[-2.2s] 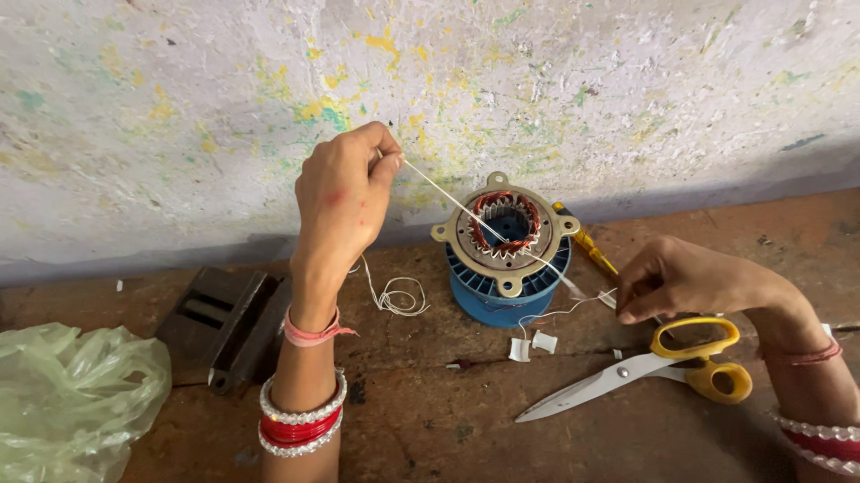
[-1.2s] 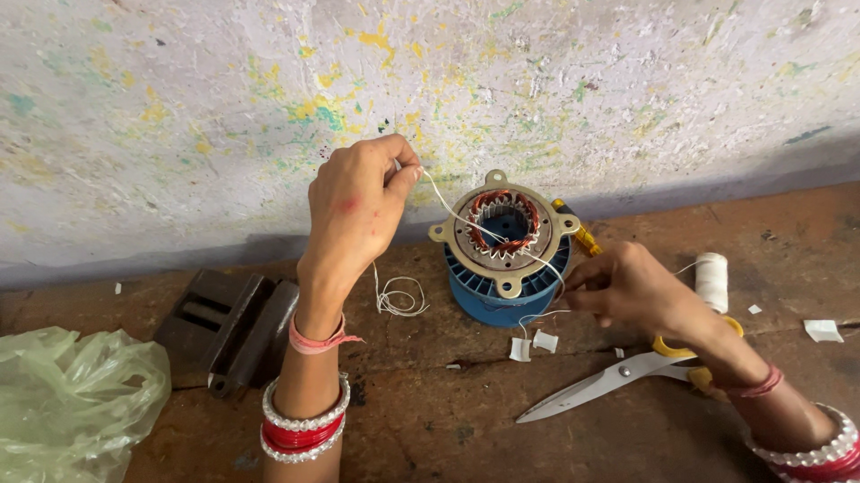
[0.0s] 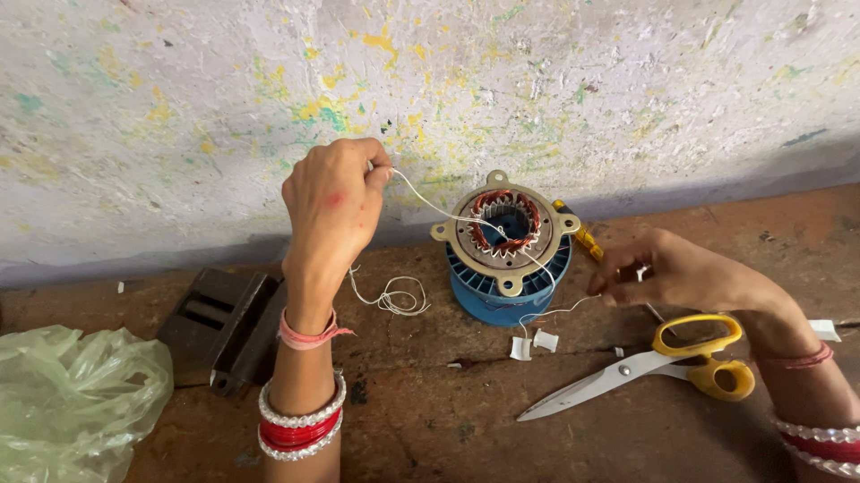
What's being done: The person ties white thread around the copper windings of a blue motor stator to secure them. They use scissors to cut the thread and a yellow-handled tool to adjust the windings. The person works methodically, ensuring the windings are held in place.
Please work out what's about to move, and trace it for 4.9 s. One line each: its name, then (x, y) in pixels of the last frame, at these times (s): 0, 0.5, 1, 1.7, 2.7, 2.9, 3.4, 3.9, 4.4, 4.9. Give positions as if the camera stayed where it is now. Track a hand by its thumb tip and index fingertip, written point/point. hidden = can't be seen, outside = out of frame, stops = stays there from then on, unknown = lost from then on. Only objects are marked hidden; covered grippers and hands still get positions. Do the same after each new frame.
white lacing thread: (464, 219) (462, 219) (463, 221) (464, 220) (464, 223) (462, 224) (465, 225) (467, 226) (466, 226) (464, 236)
left hand: (388, 169)/(384, 169) (392, 171)/(389, 172) (396, 171)/(392, 170) (394, 175)/(392, 174) (364, 199)/(363, 202) (357, 201)/(361, 206) (391, 209)/(384, 210) (393, 208)/(388, 211) (387, 195)/(390, 196) (353, 235)/(351, 209)
right hand: (606, 304)/(586, 293) (559, 329)/(547, 308) (550, 304)/(552, 304) (559, 318)/(563, 313) (648, 265)/(633, 257) (674, 253)/(658, 247) (697, 219)/(695, 235) (731, 226)/(722, 259) (668, 268)/(654, 287) (717, 285)/(715, 304)

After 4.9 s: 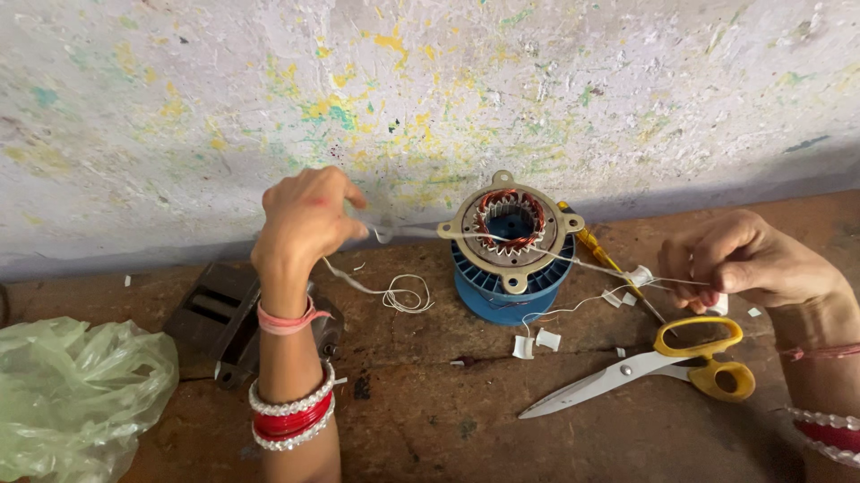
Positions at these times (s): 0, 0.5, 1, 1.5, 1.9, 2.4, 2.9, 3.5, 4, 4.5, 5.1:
white lacing thread: (470, 235) (533, 253) (531, 252) (519, 263) (528, 232) (533, 227) (511, 226) (512, 231) (517, 235) (519, 228) (533, 233)
left hand: (361, 233)/(359, 207) (488, 252)/(489, 230) (492, 232)/(493, 222) (521, 238)/(529, 238) (517, 248)/(528, 241) (522, 228)/(523, 237) (509, 215)/(512, 221) (508, 221)/(500, 214) (517, 218)/(518, 232) (516, 219)/(517, 228) (516, 227)/(515, 232)
right hand: (716, 286)/(715, 305) (700, 296)/(688, 312) (679, 293)/(668, 310) (571, 374)/(565, 368) (558, 176)/(552, 176) (576, 164)/(571, 147) (525, 226)/(523, 212) (529, 230)/(517, 216) (530, 222)/(527, 213) (526, 236)/(527, 221) (559, 231)/(565, 237)

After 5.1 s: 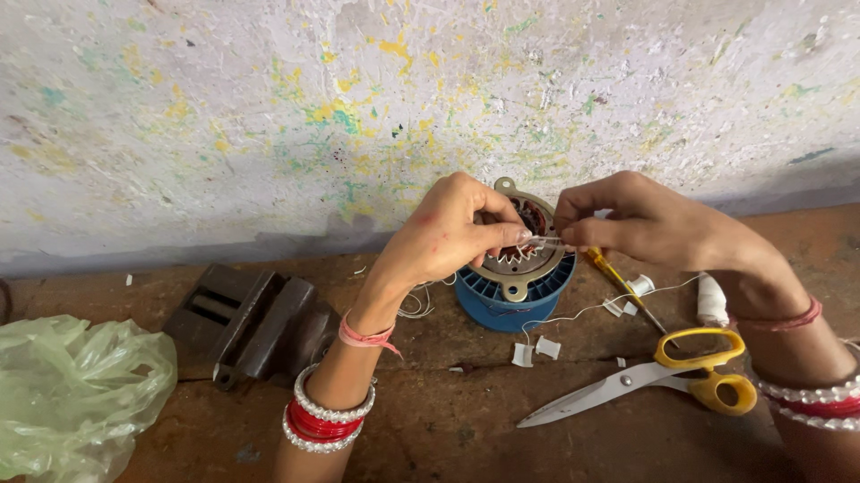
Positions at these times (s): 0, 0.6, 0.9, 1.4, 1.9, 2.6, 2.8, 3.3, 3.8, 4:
white lacing thread: (537, 240) (532, 237) (533, 243) (531, 235) (531, 236) (539, 274) (547, 267) (533, 250) (548, 238) (547, 224)
left hand: (520, 234)/(519, 239) (518, 238)/(515, 243) (516, 286)/(511, 281) (513, 293)/(507, 294) (514, 284)/(510, 286) (533, 256)/(542, 260) (529, 257)/(536, 260) (524, 229)/(525, 242) (536, 253)/(542, 243) (539, 238)/(543, 243)
right hand: (564, 238)/(570, 244) (548, 238)/(543, 228) (550, 216)/(554, 219) (538, 202)/(550, 199) (546, 193)/(549, 190) (564, 313)/(547, 303) (569, 254)/(564, 246) (547, 279)/(548, 266) (572, 224)/(562, 217) (565, 180)/(562, 171)

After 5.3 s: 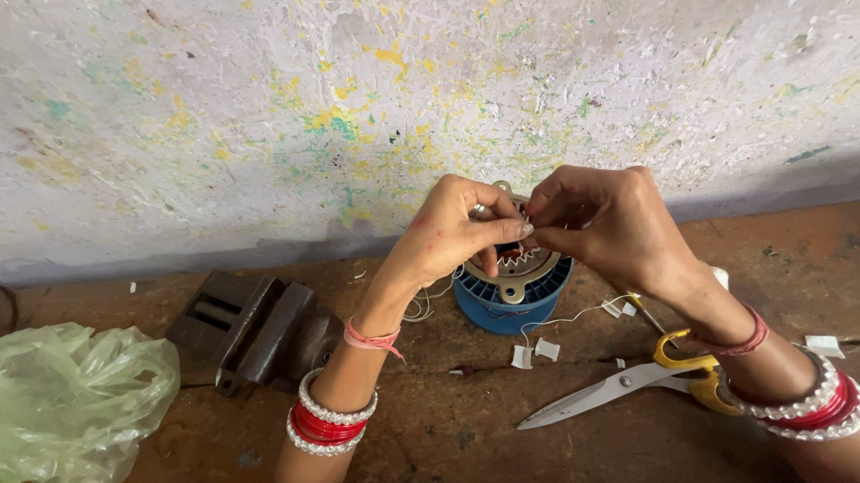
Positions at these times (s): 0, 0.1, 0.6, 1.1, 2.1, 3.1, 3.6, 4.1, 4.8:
white lacing thread: (525, 233) (522, 236) (518, 241) (518, 241) (518, 226) (527, 227) (529, 229) (527, 240) (509, 267)
left hand: (526, 225)/(525, 233) (522, 226)/(520, 232) (515, 229)/(509, 222) (513, 229)/(507, 221) (507, 220)/(507, 241) (507, 267)/(501, 267) (511, 316)/(505, 311) (503, 322)/(501, 309) (497, 263)/(495, 265)
right hand: (539, 229)/(532, 209) (541, 233)/(533, 213) (541, 234)/(527, 228) (541, 236)/(526, 229) (524, 240)/(505, 240) (553, 180)/(549, 185) (543, 184)/(552, 185) (546, 179)/(550, 176) (500, 284)/(495, 267)

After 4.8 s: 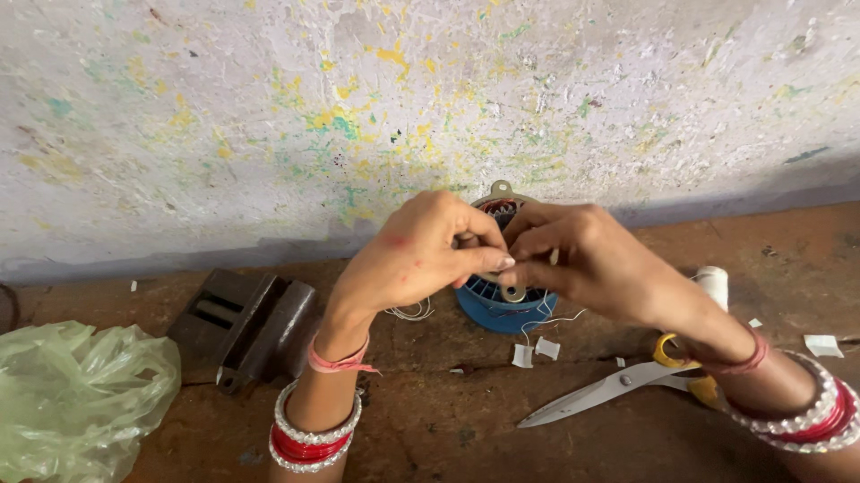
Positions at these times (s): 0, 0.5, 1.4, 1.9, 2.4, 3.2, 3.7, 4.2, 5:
white lacing thread: (512, 264) (494, 221) (471, 186) (516, 213) (551, 135) (532, 208) (569, 160) (571, 186) (552, 245)
left hand: (499, 260)/(498, 262) (471, 219)/(472, 227) (358, 181)/(360, 191) (504, 208)/(504, 220) (432, 182)/(436, 190) (505, 210)/(512, 217) (447, 189)/(456, 193) (406, 161)/(413, 167) (516, 200)/(512, 203)
right hand: (503, 281)/(498, 264) (526, 236)/(513, 201) (586, 194)/(584, 189) (517, 246)/(501, 210) (668, 103)/(664, 104) (548, 201)/(542, 199) (619, 154)/(616, 144) (625, 179)/(619, 165) (525, 231)/(514, 182)

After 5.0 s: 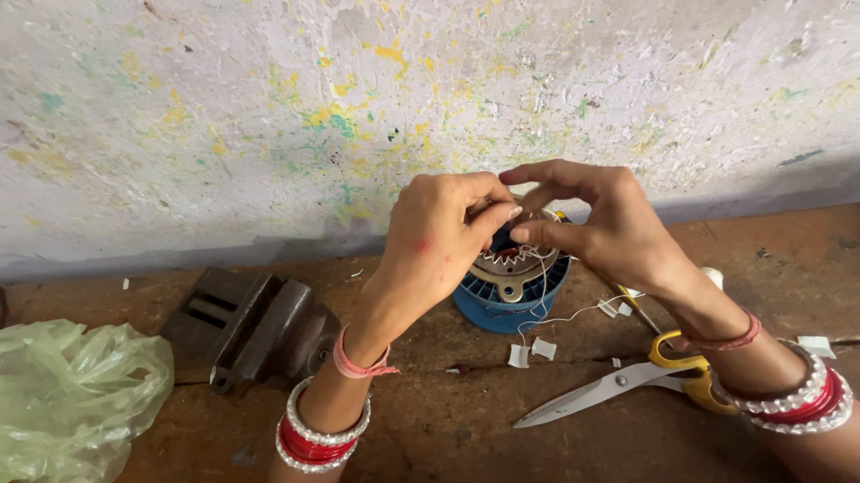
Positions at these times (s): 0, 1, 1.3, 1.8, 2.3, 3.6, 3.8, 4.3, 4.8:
white lacing thread: (547, 248) (590, 232) (585, 234) (583, 236) (580, 239) (582, 238) (580, 240) (553, 252) (547, 255)
twisted copper wire needle: hidden (617, 85) (601, 97) (586, 111) (581, 112) (579, 139) (578, 140) (542, 219) (539, 229)
left hand: (512, 203)/(508, 206) (540, 248)/(533, 238) (533, 217)/(525, 215) (529, 262)/(534, 255) (544, 392)/(560, 359) (535, 250)/(530, 245) (535, 242)/(524, 235) (524, 232)/(519, 229) (511, 238)/(513, 206)
right hand: (521, 234)/(509, 186) (641, 118)/(636, 121) (630, 128)/(626, 129) (615, 137)/(612, 142) (613, 138)/(609, 137) (613, 154)/(614, 155) (613, 153)/(611, 155) (572, 215)/(557, 227) (571, 226)/(562, 248)

